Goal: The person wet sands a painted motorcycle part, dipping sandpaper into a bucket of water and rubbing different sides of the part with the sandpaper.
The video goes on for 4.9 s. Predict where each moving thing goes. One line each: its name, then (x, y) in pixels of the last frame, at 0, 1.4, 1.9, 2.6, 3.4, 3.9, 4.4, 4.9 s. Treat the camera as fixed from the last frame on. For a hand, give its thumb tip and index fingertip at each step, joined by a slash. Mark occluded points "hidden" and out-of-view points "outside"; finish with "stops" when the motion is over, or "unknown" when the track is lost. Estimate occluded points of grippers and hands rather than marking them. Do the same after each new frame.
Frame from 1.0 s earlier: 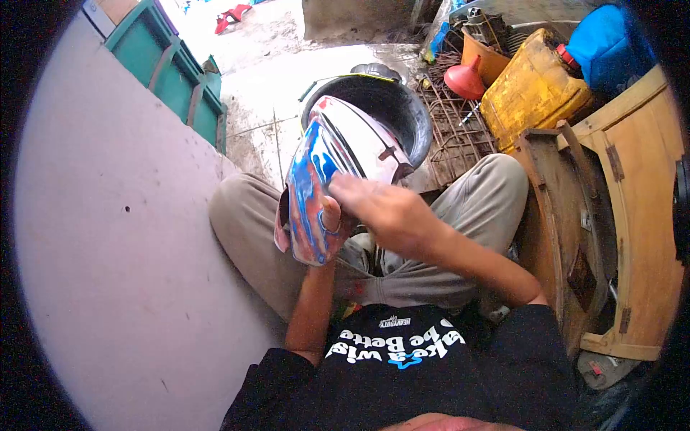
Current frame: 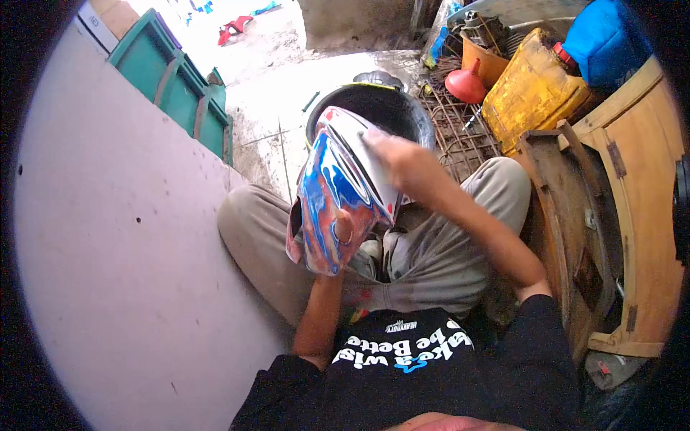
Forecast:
blue, white and red motorcycle fairing: (341, 187) (336, 192) (335, 202) (317, 189) (329, 191) (326, 172) (327, 192) (330, 190)
small gray piece of sandpaper: (369, 140) (327, 142) (300, 186) (316, 134) (308, 175) (304, 207) (319, 161) (332, 124)
left hand: (337, 204)/(325, 171) (364, 208)/(307, 175) (373, 215)/(348, 175) (347, 217)/(336, 162) (369, 223)/(333, 175) (376, 225)/(342, 181) (372, 221)/(346, 179) (365, 218)/(347, 180)
right hand: (380, 160)/(365, 138) (350, 152)/(326, 139) (337, 187)/(305, 179) (337, 145)/(315, 128) (342, 175)/(316, 160) (341, 197)/(310, 189) (344, 177)/(320, 161) (347, 156)/(325, 141)

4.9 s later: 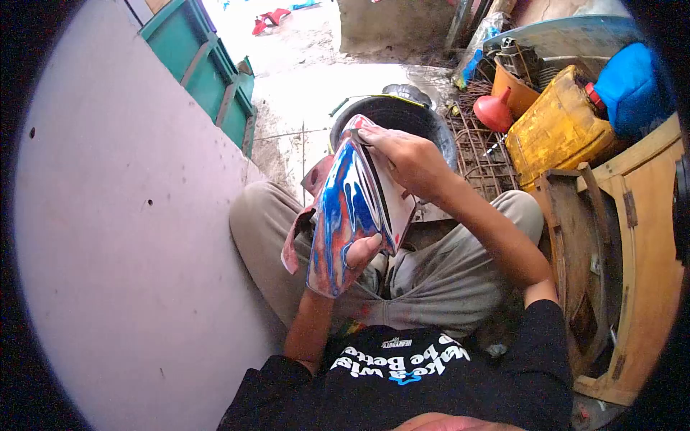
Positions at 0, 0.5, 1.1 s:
left hand: (380, 236)/(367, 195) (390, 241)/(378, 207) (388, 243)/(370, 198)
right hand: (371, 170)/(351, 152) (369, 197)/(345, 181) (370, 178)/(355, 162)

